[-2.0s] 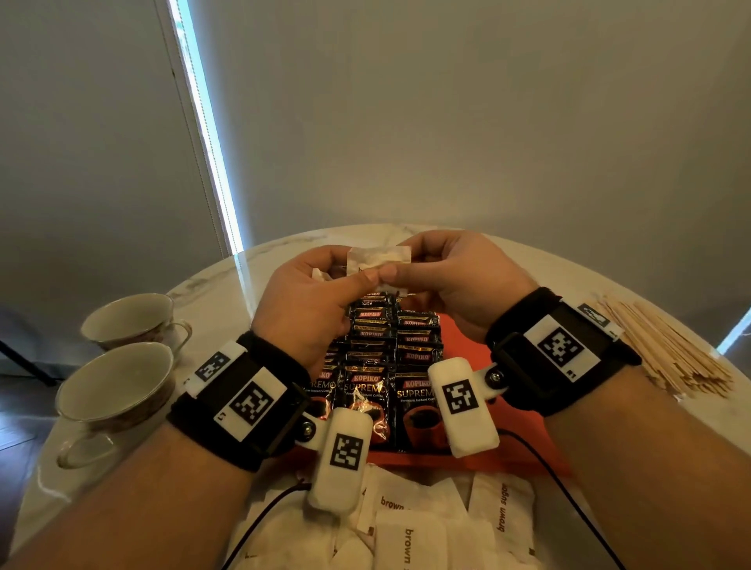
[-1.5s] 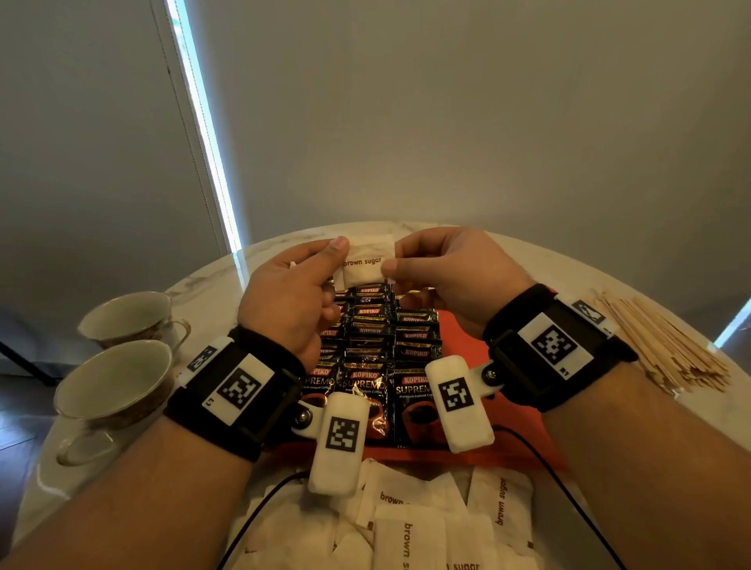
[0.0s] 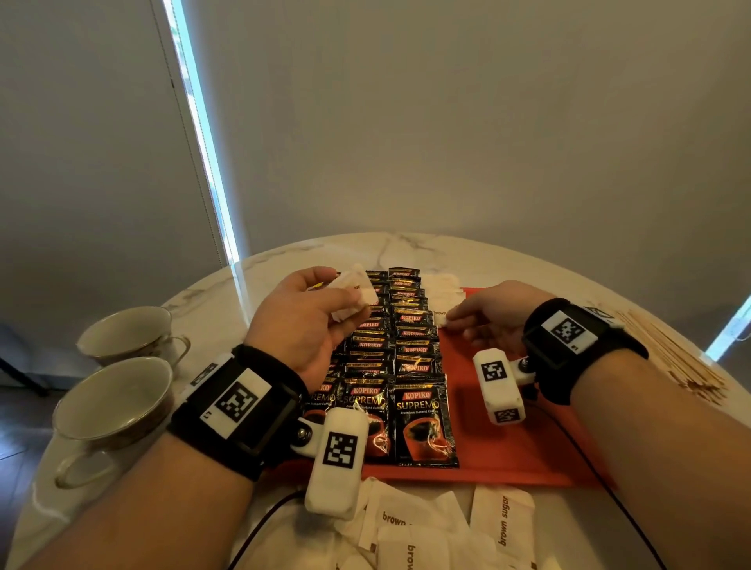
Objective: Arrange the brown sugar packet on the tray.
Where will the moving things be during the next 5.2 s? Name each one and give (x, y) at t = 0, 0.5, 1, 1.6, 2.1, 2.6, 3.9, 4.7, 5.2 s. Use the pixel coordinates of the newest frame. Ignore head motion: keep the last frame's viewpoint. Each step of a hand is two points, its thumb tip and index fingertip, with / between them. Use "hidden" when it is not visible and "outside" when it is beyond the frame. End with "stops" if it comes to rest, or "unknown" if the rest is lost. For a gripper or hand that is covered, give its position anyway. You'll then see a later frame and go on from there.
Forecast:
brown sugar packet: (353, 289) (380, 273) (397, 283) (421, 278) (458, 315) (453, 322) (453, 322) hidden hidden
handful of brown sugar packets: hidden hidden hidden hidden hidden hidden outside (332, 407) (389, 325)
left hand: (355, 296)/(338, 275) (366, 286)/(354, 281) (383, 298)/(385, 261) (388, 313)/(383, 271) (375, 309)/(370, 276) (370, 307)/(361, 274) outside/(339, 548) (321, 414)/(339, 391) (417, 297)/(418, 307)
right hand: (454, 318)/(452, 323) (385, 281)/(389, 286) (396, 275)/(394, 278) (433, 281)/(439, 272) (467, 322)/(472, 321) (464, 319)/(471, 315) outside/(336, 541) (370, 427)/(358, 383) (386, 347)/(390, 301)

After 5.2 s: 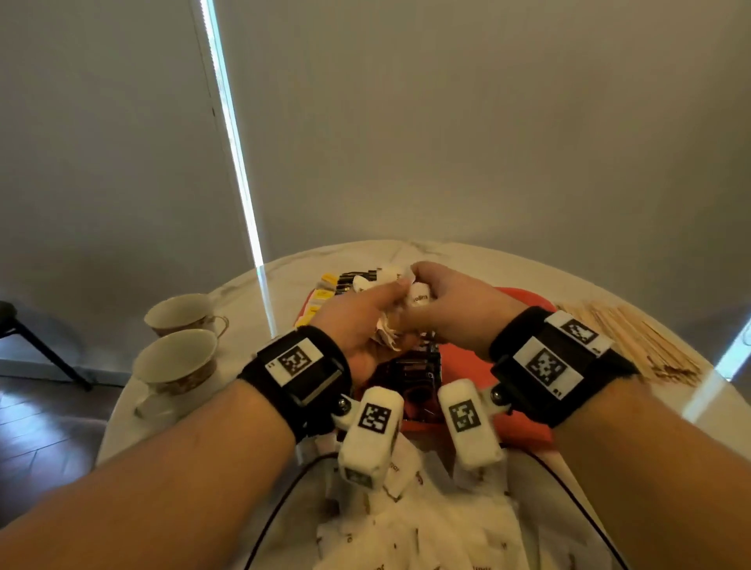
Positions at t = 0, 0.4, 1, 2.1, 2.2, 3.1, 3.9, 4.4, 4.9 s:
handful of brown sugar packets: (390, 306) (380, 293) (356, 284) (360, 280) (359, 280) (347, 273) (371, 287) (368, 282) (371, 287)
brown sugar packet: hidden (417, 295) (429, 290) (408, 283) (411, 280) (454, 315) hidden hidden hidden
brown sugar packet: hidden hidden hidden hidden hidden hidden (404, 300) (414, 272) (418, 288)
left hand: (412, 282)/(415, 293) (394, 286)/(393, 286) (383, 282)/(371, 273) (390, 284)/(378, 269) (388, 284)/(374, 270) (370, 268)/(356, 259) (393, 283)/(389, 279) (406, 281)/(399, 273) (409, 309)/(395, 284)
right hand: (385, 320)/(391, 287) (418, 304)/(411, 280) (433, 279)/(419, 277) (418, 289)/(420, 286) (422, 292)/(424, 284) (470, 312)/(466, 307) (405, 293)/(404, 300) (420, 282)/(421, 283) (406, 310)/(404, 306)

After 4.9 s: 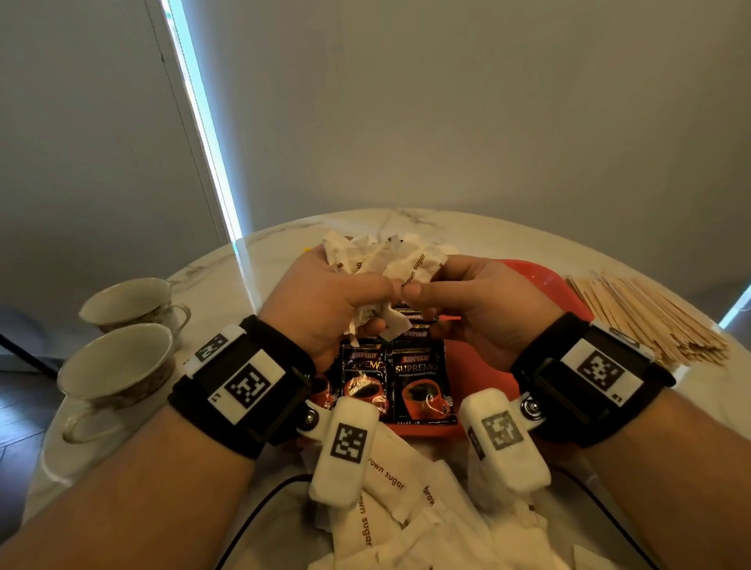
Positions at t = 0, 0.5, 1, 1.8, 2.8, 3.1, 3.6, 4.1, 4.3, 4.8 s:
handful of brown sugar packets: (361, 264) (359, 263) (358, 274) (353, 266) (379, 285) (372, 283) (369, 270) (369, 270) (359, 266) (352, 267)
brown sugar packet: (419, 264) (410, 275) (411, 288) (455, 298) hidden hidden hidden hidden hidden hidden
brown sugar packet: hidden hidden hidden hidden (408, 273) (428, 246) (429, 280) (432, 279) (424, 265) (466, 295)
left hand: (410, 291)/(390, 260) (395, 290)/(380, 264) (392, 305)/(378, 275) (380, 285)/(368, 271) (412, 302)/(411, 279) (405, 295)/(396, 272) (419, 283)/(398, 265) (418, 284)/(397, 262) (413, 276)/(396, 261) (395, 271)/(378, 263)
right hand: (406, 292)/(401, 286) (418, 259)/(410, 279) (429, 280)/(424, 273) (475, 301)/(475, 304) (406, 283)/(404, 275) (448, 244)/(443, 239) (419, 254)/(419, 254) (430, 230)/(444, 274) (434, 231)/(430, 272) (478, 305)/(479, 303)

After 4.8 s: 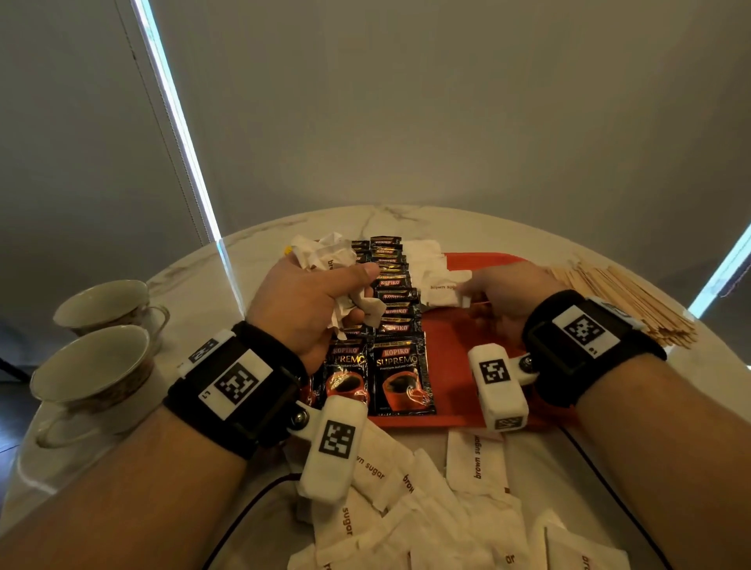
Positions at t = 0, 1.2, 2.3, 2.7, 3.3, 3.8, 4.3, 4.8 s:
brown sugar packet: (446, 288) (441, 305) hidden hidden hidden hidden hidden hidden
brown sugar packet: hidden hidden (392, 252) (401, 260) (400, 289) (398, 278) (447, 299) (441, 309)
left hand: (373, 266)/(357, 258) (367, 263)/(350, 254) (376, 249)/(374, 246) (383, 255)/(373, 253) (378, 277)/(358, 261) (375, 274)/(352, 253) (365, 271)/(348, 254) (363, 264)/(344, 248)
right hand: (458, 298)/(459, 295) (456, 284)/(455, 294) (393, 270)/(410, 248) (380, 289)/(378, 268) (397, 256)/(390, 263) (417, 252)/(412, 251) (469, 300)/(472, 296) (463, 307)/(458, 303)

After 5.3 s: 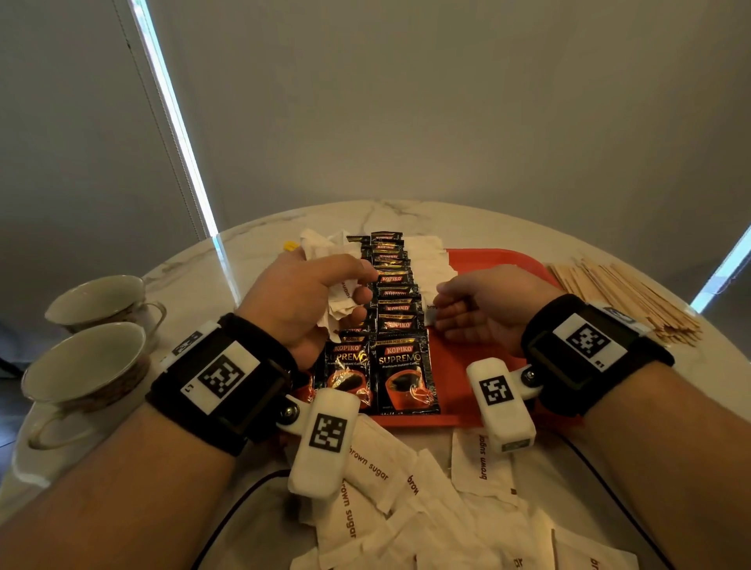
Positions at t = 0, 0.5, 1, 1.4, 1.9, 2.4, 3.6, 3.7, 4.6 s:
handful of brown sugar packets: (333, 266) (354, 310) (335, 283) (341, 264) (328, 255) (335, 256) (322, 253) (330, 258) (346, 293)
brown sugar packet: hidden (375, 273) (397, 265) (394, 268) (389, 262) (388, 268) (446, 317) stops
left hand: (370, 269)/(366, 263) (376, 307)/(394, 281) (373, 242)/(372, 257) (398, 279)/(377, 258) (376, 270)/(359, 239) (372, 274)/(372, 246) (357, 267)/(356, 244) (358, 274)/(361, 251) (367, 271)/(379, 263)
right hand: (438, 291)/(436, 307) (388, 266)/(386, 274) (411, 252)/(405, 251) (383, 275)/(381, 263) (407, 248)/(394, 253) (410, 265)/(406, 264) (452, 286)/(450, 284) (442, 296)/(437, 296) (416, 241)/(419, 246)

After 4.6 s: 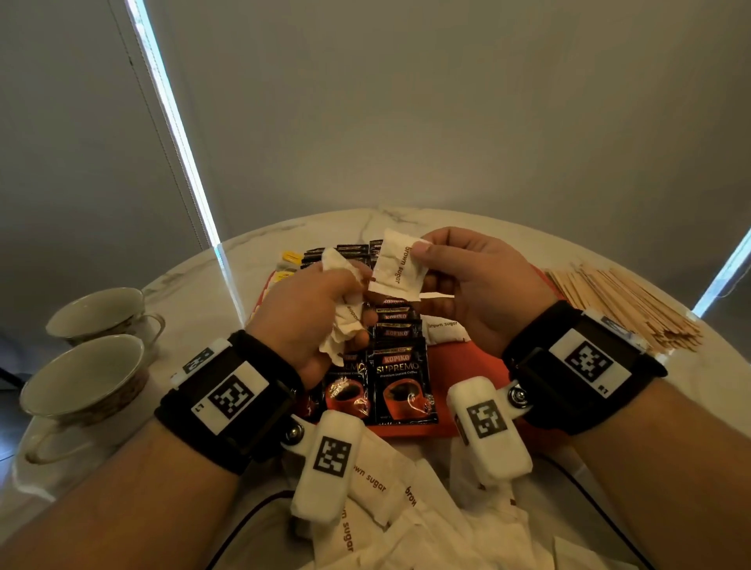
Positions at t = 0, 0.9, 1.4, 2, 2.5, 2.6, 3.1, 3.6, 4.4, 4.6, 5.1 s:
handful of brown sugar packets: (343, 303) (327, 283) (324, 288) (317, 286) (322, 291) (327, 298) (328, 302) (332, 306) (338, 276) (346, 278) (344, 281)
brown sugar packet: (400, 266) (382, 280) (427, 286) (450, 333) stops
brown sugar packet: hidden hidden hidden hidden hidden hidden hidden hidden (408, 283) (415, 295) (443, 309)
left hand: (363, 282)/(376, 273) (366, 256)/(365, 266) (355, 258)/(354, 259) (347, 252)/(346, 254) (351, 257)/(352, 257) (357, 266)/(361, 265) (358, 271)/(361, 267) (347, 288)/(357, 273) (387, 268)/(383, 274) (389, 284)/(385, 281) (382, 284)/(382, 282)
right hand: (412, 251)/(414, 256) (397, 289)/(399, 285) (455, 277)/(443, 270) (471, 318)/(463, 319) (454, 302)/(448, 305) (448, 313)/(441, 317) (452, 302)/(448, 305) (462, 266)/(458, 265) (407, 278)/(403, 272) (398, 304)/(402, 293) (461, 307)/(451, 300)

